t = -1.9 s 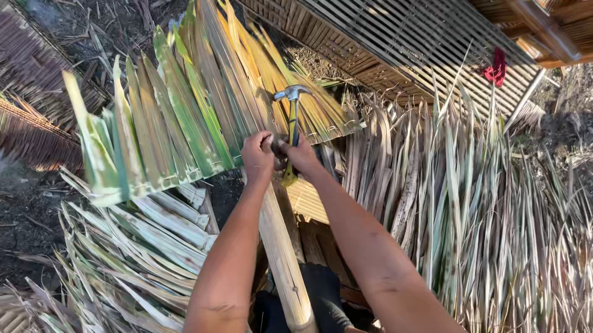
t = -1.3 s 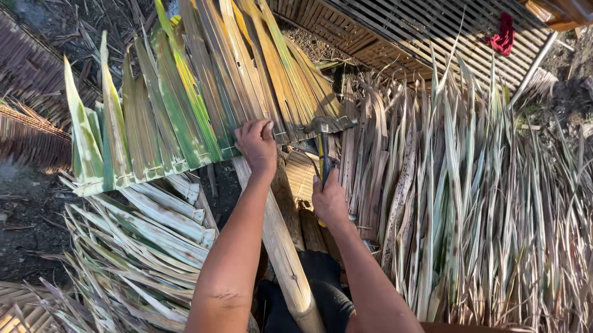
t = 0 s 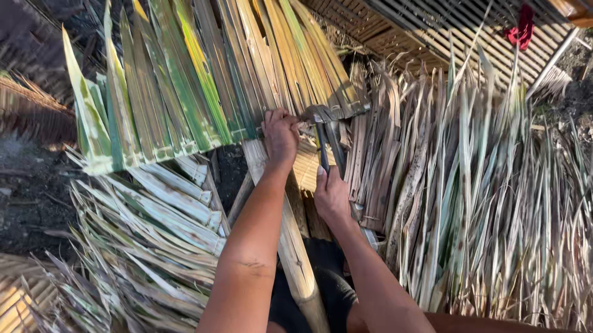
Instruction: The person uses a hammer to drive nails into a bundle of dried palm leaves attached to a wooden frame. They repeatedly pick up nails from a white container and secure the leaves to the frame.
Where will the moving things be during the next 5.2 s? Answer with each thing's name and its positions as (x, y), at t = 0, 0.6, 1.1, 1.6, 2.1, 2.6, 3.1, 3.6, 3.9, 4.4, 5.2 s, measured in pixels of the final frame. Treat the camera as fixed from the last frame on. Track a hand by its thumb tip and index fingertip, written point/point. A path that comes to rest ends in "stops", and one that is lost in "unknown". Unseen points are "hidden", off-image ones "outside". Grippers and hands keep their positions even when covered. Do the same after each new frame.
claw hammer with yellow and black handle: (322, 148) (335, 143) (338, 161) (326, 147) outside outside outside (216, 318) (220, 209) (221, 167) (203, 170)
stitched green and yellow palm leaf panel: (213, 93) (209, 97) (208, 97) (174, 87) (174, 87) (174, 87) (174, 87) (174, 87) (174, 87) (200, 90) (213, 98)
left hand: (294, 127)/(296, 125) (281, 142)/(286, 124) (281, 141)/(286, 125) (280, 138)/(284, 123) outside outside outside outside (127, 227)/(129, 209) (201, 151)/(197, 148) (214, 150)/(210, 146)
right hand: (321, 173)/(328, 180) (331, 179)/(335, 179) (327, 182)/(323, 180) (324, 172)/(323, 185) outside outside outside outside (231, 229)/(250, 238) (232, 188)/(250, 187) (212, 188)/(229, 184)

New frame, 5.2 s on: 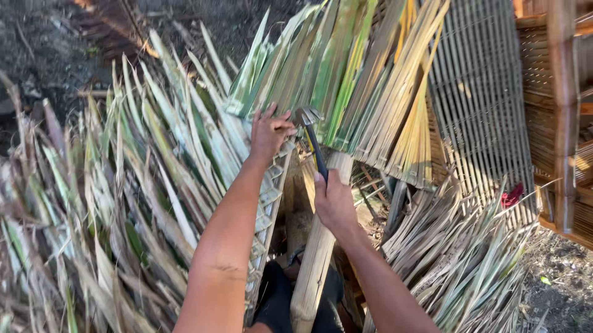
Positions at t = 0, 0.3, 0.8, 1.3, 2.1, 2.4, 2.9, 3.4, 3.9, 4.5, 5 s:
claw hammer with yellow and black handle: (315, 150) (319, 154) (328, 143) (325, 145) (311, 207) outside outside outside hidden (395, 249) (375, 261)
stitched green and yellow palm leaf panel: (341, 93) (338, 78) (344, 86) (351, 77) (387, 157) stops
stitched palm leaf panel with loose tan leaf: hidden hidden hidden hidden hidden outside outside outside hidden outside (267, 288)
left hand: (297, 128)/(295, 123) (288, 123)/(278, 104) (297, 158)/(283, 116) (297, 158)/(283, 116) (248, 222)/(249, 200) outside outside outside unknown
right hand: (317, 171)/(325, 175) (321, 180)/(332, 182) (332, 181)/(336, 188) (318, 168)/(326, 170) (318, 235)/(327, 251) outside outside outside unknown

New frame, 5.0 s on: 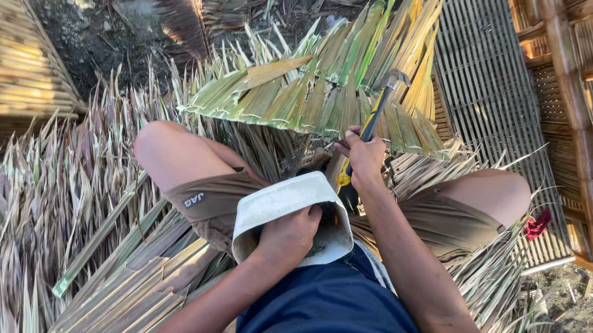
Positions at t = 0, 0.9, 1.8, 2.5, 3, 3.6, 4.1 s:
claw hammer with yellow and black handle: (373, 118) (413, 117) (388, 146) (427, 147) (398, 163) (399, 172) (405, 170)
stitched palm leaf panel with loose tan leaf: (315, 102) (339, 86) (370, 98) (362, 86) (368, 91) (378, 92) (386, 86)
left hand: (306, 221)/(309, 209) (309, 239)/(317, 229) (348, 141)/(348, 137) (333, 118)/(333, 116) (331, 124)/(329, 122) (383, 154)/(386, 149) (385, 154)/(387, 152)
right hand: (349, 131)/(350, 129) (387, 128)/(387, 124) (373, 148)/(375, 146) (420, 157)/(419, 163) (393, 174)/(393, 181) (399, 181)/(394, 190) (400, 179)/(395, 187)

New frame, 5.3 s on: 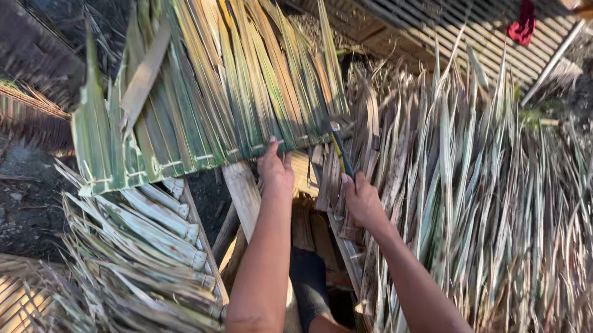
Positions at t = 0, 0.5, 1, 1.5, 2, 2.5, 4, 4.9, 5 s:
claw hammer with yellow and black handle: (341, 155) (347, 154) (368, 149) (344, 160) (317, 179) outside (200, 194) (160, 213) (173, 206)
stitched palm leaf panel with loose tan leaf: (213, 102) (205, 105) (204, 107) (202, 98) (108, 167) (108, 167) (171, 103) (176, 92) (180, 96)
left hand: (272, 142)/(269, 146) (274, 144)/(270, 144) (274, 140)/(269, 143) (276, 141)/(274, 146) (234, 195)/(237, 189) outside (169, 173)/(168, 170) (183, 171)/(182, 171) (182, 174)/(180, 171)
right hand: (344, 174)/(352, 185) (355, 178)/(355, 192) (360, 176)/(356, 182) (359, 177)/(349, 182) (336, 208)/(344, 215) outside (210, 220)/(232, 213) (167, 239)/(191, 228) (184, 232)/(206, 223)

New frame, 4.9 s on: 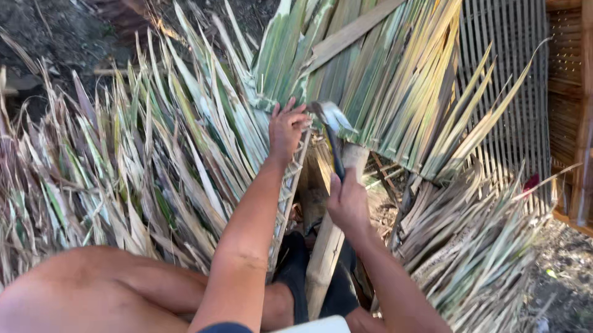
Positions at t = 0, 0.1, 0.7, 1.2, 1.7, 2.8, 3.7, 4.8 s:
claw hammer with yellow and black handle: (335, 150) (333, 150) (343, 158) (345, 150) (370, 148) (365, 191) outside hidden
stitched palm leaf panel with loose tan leaf: (366, 74) (368, 79) (376, 81) (371, 80) (366, 80) (375, 92) stops
left hand: (308, 122)/(309, 122) (306, 123)/(310, 121) (289, 105)/(282, 105) (289, 111)/(283, 115) (286, 111)/(282, 114) (292, 110)/(294, 111) outside unknown
right hand: (333, 171)/(342, 175) (334, 174)/(341, 177) (343, 182)/(349, 191) (349, 187)/(353, 196) (347, 170)/(348, 165) (371, 222)/(373, 240) outside unknown

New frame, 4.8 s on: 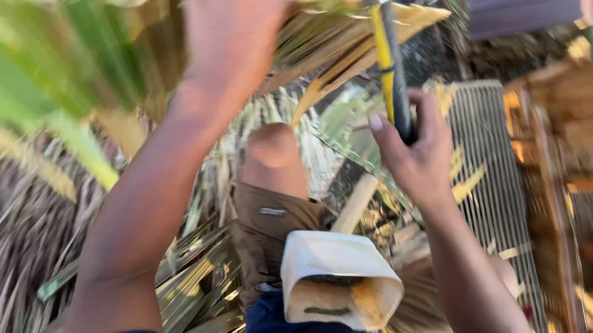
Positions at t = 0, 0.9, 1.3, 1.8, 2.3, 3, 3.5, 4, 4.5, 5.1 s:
claw hammer with yellow and black handle: (391, 74) (398, 165) (395, 167) (540, 156) (407, 191) (426, 223) (416, 224) (423, 224) (419, 221) (413, 224)
stitched green and brown palm leaf panel: hidden (362, 134) (359, 133) (447, 112) (393, 149) (395, 146) (387, 141) (393, 139) (386, 142) (364, 142)
right hand: (375, 121)/(389, 108) (370, 176)/(375, 173) (371, 175)/(375, 171) (489, 153)/(501, 147) (393, 193)/(394, 189) (427, 234)/(422, 238) (414, 237)/(406, 243) (420, 232)/(412, 240) (415, 231)/(407, 240) (412, 233)/(405, 242)

